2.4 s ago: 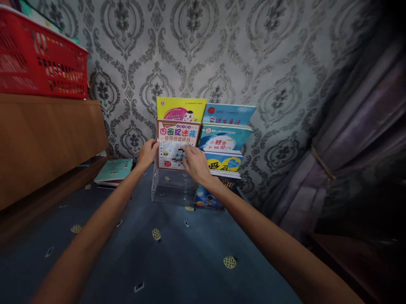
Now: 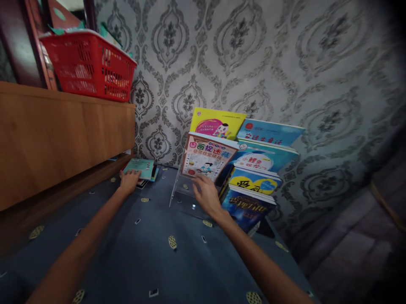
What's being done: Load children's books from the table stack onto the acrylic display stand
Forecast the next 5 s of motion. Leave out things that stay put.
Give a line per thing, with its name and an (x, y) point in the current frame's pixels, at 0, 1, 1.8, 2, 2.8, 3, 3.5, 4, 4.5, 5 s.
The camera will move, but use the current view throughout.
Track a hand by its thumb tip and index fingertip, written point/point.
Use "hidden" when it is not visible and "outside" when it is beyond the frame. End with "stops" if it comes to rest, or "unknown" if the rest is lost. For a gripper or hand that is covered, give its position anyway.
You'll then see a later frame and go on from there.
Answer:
teal paperback book: (139, 169) (137, 193) (146, 221) (146, 221) (146, 221) (146, 221) (146, 222) (152, 235) (205, 261) (217, 269)
black book with colorful cover picture: hidden (134, 176) (136, 188) (138, 185) (144, 175) (145, 173) (140, 170) stops
left hand: (137, 178)/(141, 172) (150, 210)/(150, 212) (129, 187)/(125, 183) unknown
right hand: (194, 185)/(189, 181) (174, 234)/(170, 225) (177, 231)/(172, 226) (176, 232)/(171, 226) (173, 241)/(168, 227) (173, 242)/(168, 227) (173, 242)/(167, 227) (178, 241)/(175, 231) (226, 252)/(218, 239) (234, 258)/(226, 243)

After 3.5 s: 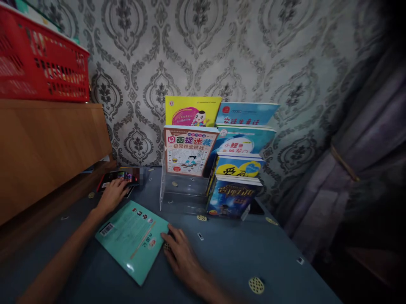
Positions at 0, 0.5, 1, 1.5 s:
teal paperback book: (134, 239) (144, 250) (205, 264) (218, 269)
left hand: (127, 191)/(128, 185) (127, 226)/(127, 219) (175, 246)/(171, 243) (207, 250)/(208, 239)
right hand: (168, 251)/(160, 236) (174, 249)/(169, 239) (224, 245)/(215, 233) (232, 249)/(222, 235)

